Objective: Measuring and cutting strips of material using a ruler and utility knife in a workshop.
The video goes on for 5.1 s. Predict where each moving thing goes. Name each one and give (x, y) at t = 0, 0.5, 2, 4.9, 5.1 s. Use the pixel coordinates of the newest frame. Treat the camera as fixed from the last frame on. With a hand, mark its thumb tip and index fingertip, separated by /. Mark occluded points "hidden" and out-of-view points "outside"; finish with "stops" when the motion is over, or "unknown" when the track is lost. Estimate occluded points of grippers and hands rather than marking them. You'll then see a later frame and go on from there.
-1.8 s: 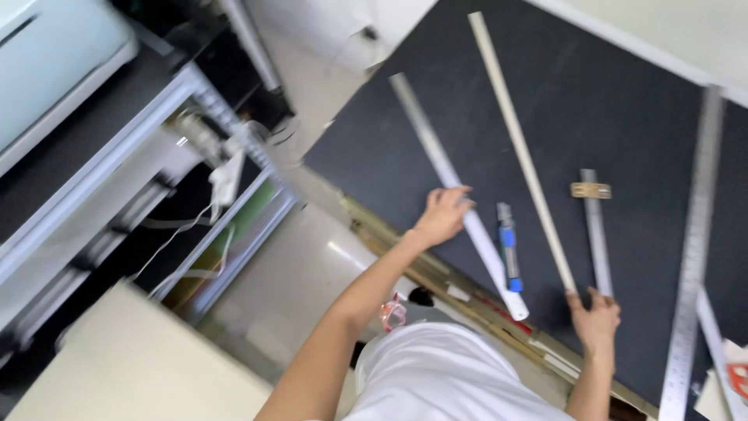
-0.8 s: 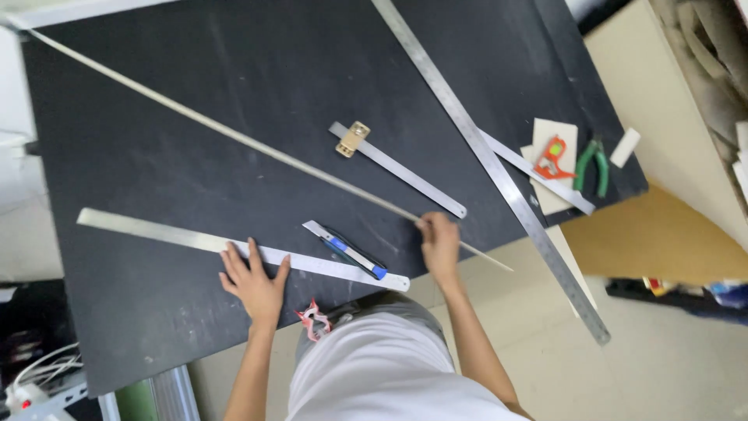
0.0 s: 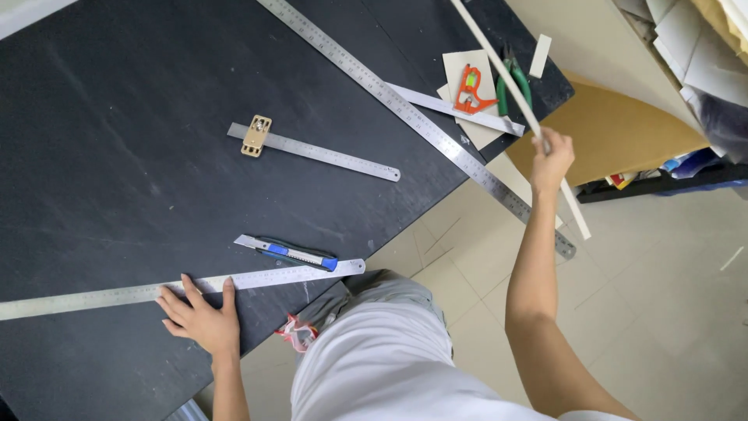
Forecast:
thin cream strip: (514, 91) (644, 298) hidden hidden hidden
long wide cream strip: hidden hidden (525, 192) (664, 146) (486, 185)
right hand: (537, 137)/(542, 126) (577, 313)/(592, 315) (516, 186)/(505, 186) (694, 284)/(683, 260) (515, 198)/(519, 180)

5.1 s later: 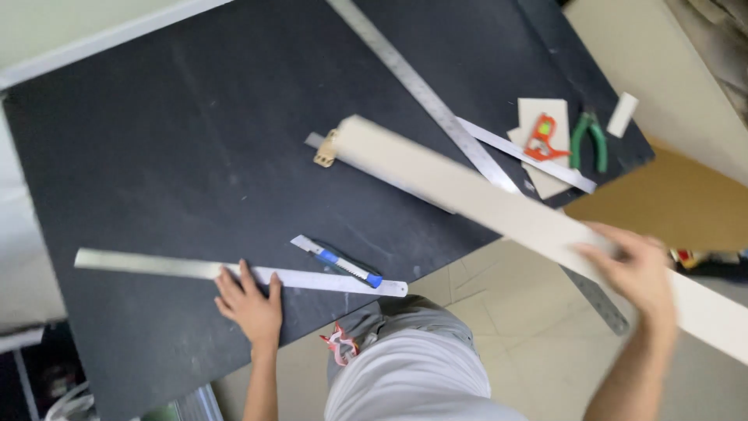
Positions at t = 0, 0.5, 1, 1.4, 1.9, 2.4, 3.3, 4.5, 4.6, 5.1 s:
long wide cream strip: (549, 230) (301, 221) (252, 195) (249, 178) (241, 183) (229, 190) (152, 214) (214, 197) (226, 207) (208, 214)
medium steel ruler: (242, 274) (242, 274) (242, 274) (242, 274) (242, 274) (254, 282) (405, 180) (429, 146) stops
short ruler with brass stop: (374, 178) (374, 178) (374, 178) (374, 178) (374, 178) (374, 178) (374, 178) (283, 190) (278, 199) (295, 236)
blue utility knife: (337, 261) (337, 261) (312, 248) (359, 270) (404, 216) stops
left hand: (275, 277)/(241, 263) (271, 279)/(240, 268) (179, 319)/(175, 305) (77, 324)/(37, 339) (90, 318)/(54, 331) (81, 326)/(39, 342) (77, 416)/outside (310, 347)/(312, 361) (314, 347)/(319, 358) (397, 336)/(408, 316)
right hand: (578, 249)/(585, 232) (324, 201)/(329, 193) (288, 268)/(294, 232) (303, 282)/(301, 264) (292, 274)/(302, 246) (286, 304)/(296, 292) (427, 219)/(429, 203) (236, 180)/(244, 173) (235, 188)/(243, 179) (251, 228)/(258, 218)

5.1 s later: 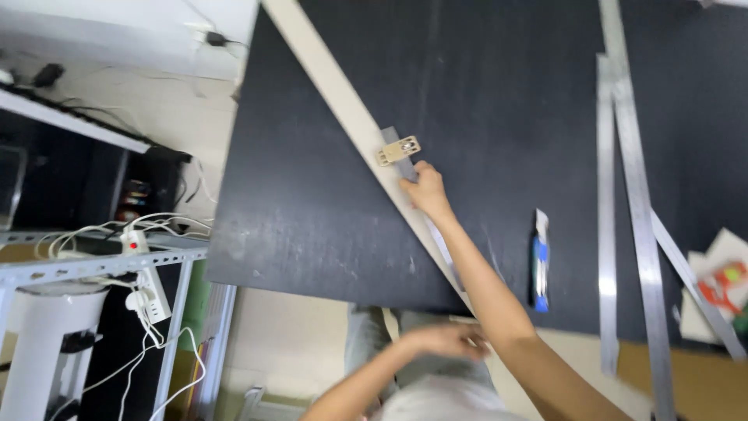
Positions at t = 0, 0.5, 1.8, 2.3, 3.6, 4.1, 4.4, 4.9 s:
long wide cream strip: (374, 146) (398, 178) stops
long steel ruler: (638, 193) (638, 193) (649, 246) (495, 227) (478, 228) (474, 229) (456, 213) (638, 231)
short ruler with brass stop: (423, 208) (403, 260) (296, 276) (297, 276) (307, 268) (316, 269) (308, 271) (296, 278)
left hand: (481, 357)/(495, 346) (360, 219)/(366, 217) (321, 218)/(313, 214) (322, 217)/(313, 214) (323, 212)/(315, 210) (331, 214)/(324, 211) (323, 212)/(318, 212) (323, 216)/(314, 211)
right hand: (403, 182)/(411, 177) (412, 253)/(421, 232) (681, 398)/outside (572, 362)/(570, 401) (552, 335)/(551, 329) (553, 334)/(535, 344) (538, 331)/(524, 357) outside

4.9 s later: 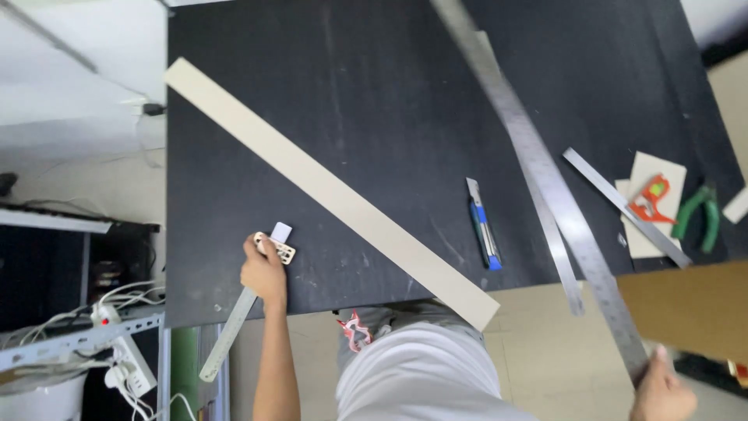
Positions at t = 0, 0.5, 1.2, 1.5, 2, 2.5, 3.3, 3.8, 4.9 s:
long steel ruler: (547, 175) (555, 161) (494, 204) (389, 220) (362, 213) (354, 221) (347, 213) stops
short ruler with brass stop: (245, 302) (244, 302) (246, 297) (247, 296) (238, 280) (256, 260) stops
left hand: (264, 238)/(256, 237) (263, 238)/(259, 237) (262, 238)/(256, 236) (263, 239)/(257, 237) (274, 231)/(266, 223) (250, 145)/(232, 122) (259, 134)/(235, 118) stops
right hand: (663, 345)/(648, 381) (646, 331)/(632, 368) (588, 340)/(584, 377) (529, 315)/(542, 351) (502, 290)/(504, 327) (498, 301)/(500, 328) (497, 309)/(492, 304) stops

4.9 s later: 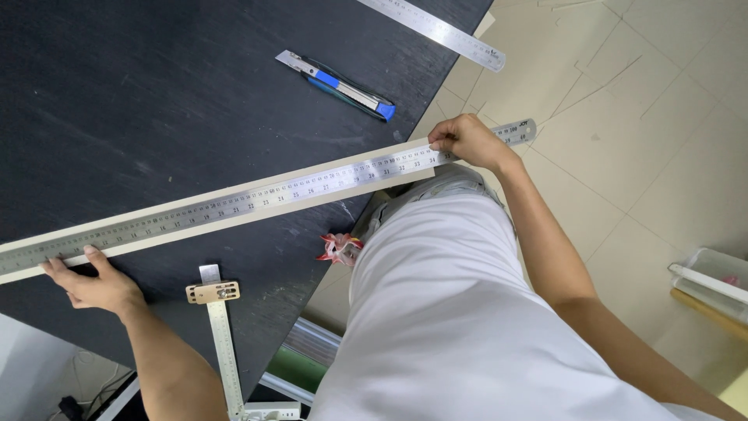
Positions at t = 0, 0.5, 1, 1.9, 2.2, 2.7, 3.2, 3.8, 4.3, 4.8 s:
long wide cream strip: (199, 225) (199, 222) (228, 211) (272, 193) (282, 191) (236, 139) outside outside stops
large cream board sheet: hidden hidden hidden hidden hidden (497, 23) (510, 91) (508, 112) (560, 130) (480, 73)
long steel ruler: (257, 199) (260, 200) (304, 182) outside (649, 16) stops
left hand: (83, 251)/(42, 264) (85, 248)/(47, 261) (78, 252)/(46, 263) (254, 206)/(233, 162) (280, 204)/(261, 180) (224, 141)/(230, 117) outside (330, 56)/(331, 15) (294, 88)/(285, 51) (299, 84)/(284, 48)
right hand: (434, 145)/(428, 147) (438, 145)/(431, 156) (475, 146)/(495, 149) outside (500, 66)/(507, 50) (489, 51)/(496, 44) (546, 127)/(562, 114) (539, 178)/(558, 172) (581, 196)/(606, 192) (496, 105)/(512, 89)

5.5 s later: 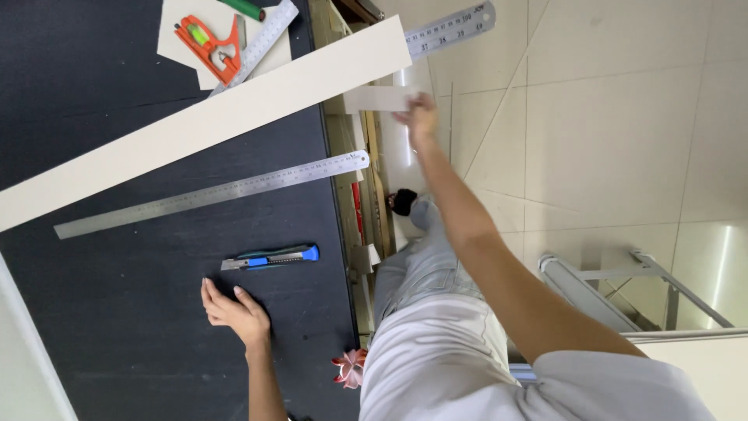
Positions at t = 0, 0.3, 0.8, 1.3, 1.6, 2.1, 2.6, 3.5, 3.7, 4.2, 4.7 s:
shorter wide cream strip: (376, 98) (434, 98) (462, 80) (384, 185) (312, 282) (287, 394) (281, 376) (290, 361) (271, 372) stops
long steel ruler: (446, 30) (446, 30) (446, 30) (446, 30) (446, 30) (482, 24) (286, 18) (398, 190) (329, 279) (300, 349) (312, 331)
left hand: (235, 287)/(208, 278) (237, 288)/(210, 279) (237, 289)/(209, 281) (239, 291)/(219, 280) (272, 311)/(264, 284) outside/(255, 417) (256, 418)/(259, 401) (266, 413)/(266, 396) outside/(258, 411) outside outside
right hand: (412, 104)/(415, 91) (498, 106)/(497, 104) (445, 86)/(456, 81) unknown

